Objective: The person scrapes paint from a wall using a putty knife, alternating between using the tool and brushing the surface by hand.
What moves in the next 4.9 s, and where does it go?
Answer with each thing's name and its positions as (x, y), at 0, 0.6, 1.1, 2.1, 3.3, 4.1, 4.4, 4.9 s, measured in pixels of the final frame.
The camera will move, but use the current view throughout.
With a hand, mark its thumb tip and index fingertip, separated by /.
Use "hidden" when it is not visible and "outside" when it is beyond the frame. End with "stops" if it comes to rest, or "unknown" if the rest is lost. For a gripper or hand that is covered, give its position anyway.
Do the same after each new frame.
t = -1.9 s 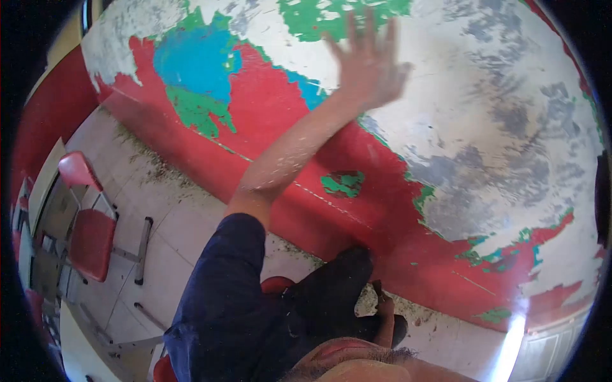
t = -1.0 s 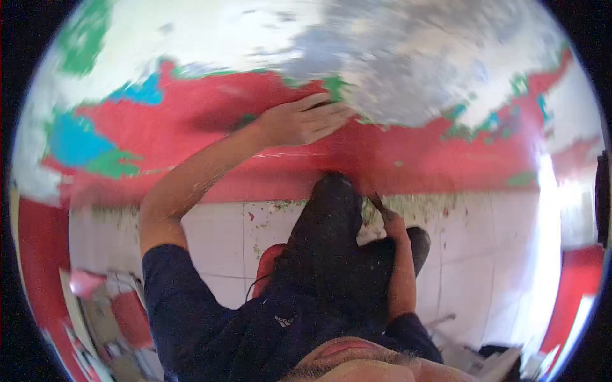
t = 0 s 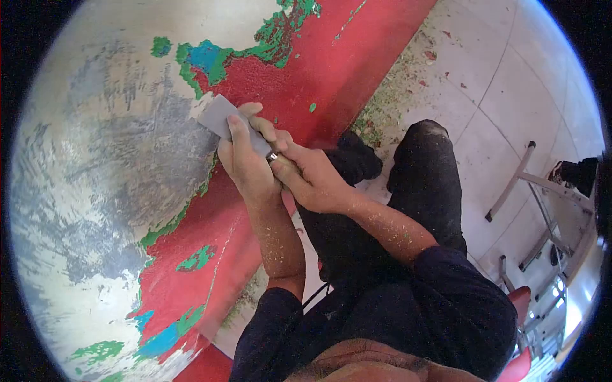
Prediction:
metal putty knife: (251, 139) (242, 133) (244, 132) (249, 143) (265, 128) (263, 110) (250, 98) (240, 98)
left hand: (227, 116)/(255, 107) (218, 102)/(248, 114) (224, 109)/(251, 123) (221, 115)/(254, 131) (244, 105)/(275, 110) (246, 86)/(273, 98) (241, 72)/(264, 89) (233, 77)/(261, 100)
right hand: (277, 166)/(271, 154) (275, 157)/(276, 159) (271, 155)/(273, 154) (281, 169)/(281, 167) (290, 166)/(287, 160) (294, 150)/(288, 147) (285, 147)/(277, 141) (282, 147)/(274, 142)

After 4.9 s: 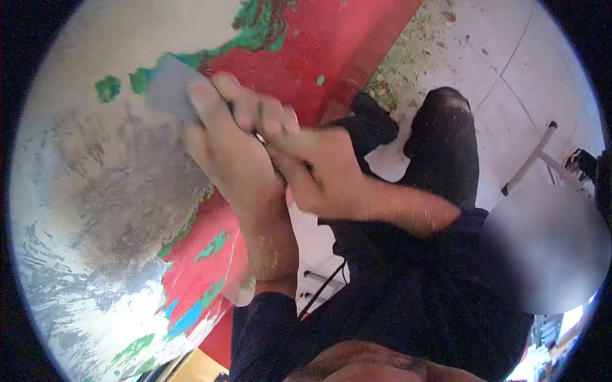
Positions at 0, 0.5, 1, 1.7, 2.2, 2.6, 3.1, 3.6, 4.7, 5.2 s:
metal putty knife: (225, 112) (227, 139) (225, 136) (227, 140) (220, 143) (212, 140) (126, 115) (185, 132) (543, 165) (211, 164)
left hand: (209, 90)/(249, 113) (202, 121)/(240, 133) (200, 112)/(235, 124) (198, 112)/(228, 120) (185, 101)/(222, 130) (180, 107)/(219, 141) (125, 99)/(175, 130) (154, 102)/(193, 114) (331, 136)/(327, 87) (142, 154)/(190, 99)
right hand: (285, 158)/(275, 153) (280, 181)/(279, 176) (276, 172)/(261, 158) (279, 175)/(269, 168) (268, 172)/(257, 159) (262, 169)/(247, 161) (217, 161)/(203, 144) (250, 169)/(240, 156) (521, 209)/(540, 158) (279, 185)/(248, 151)

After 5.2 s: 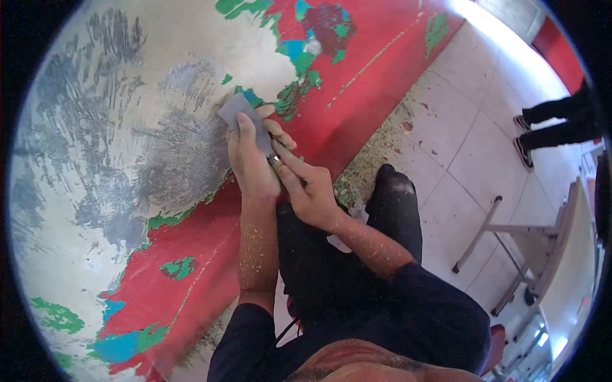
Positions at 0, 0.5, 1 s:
metal putty knife: (260, 140) (266, 119) (267, 116)
left hand: (235, 116)/(266, 110) (249, 91)/(274, 102) (255, 86)/(279, 99)
right hand: (285, 165)/(279, 143) (286, 149)/(279, 143) (288, 147)/(283, 138)

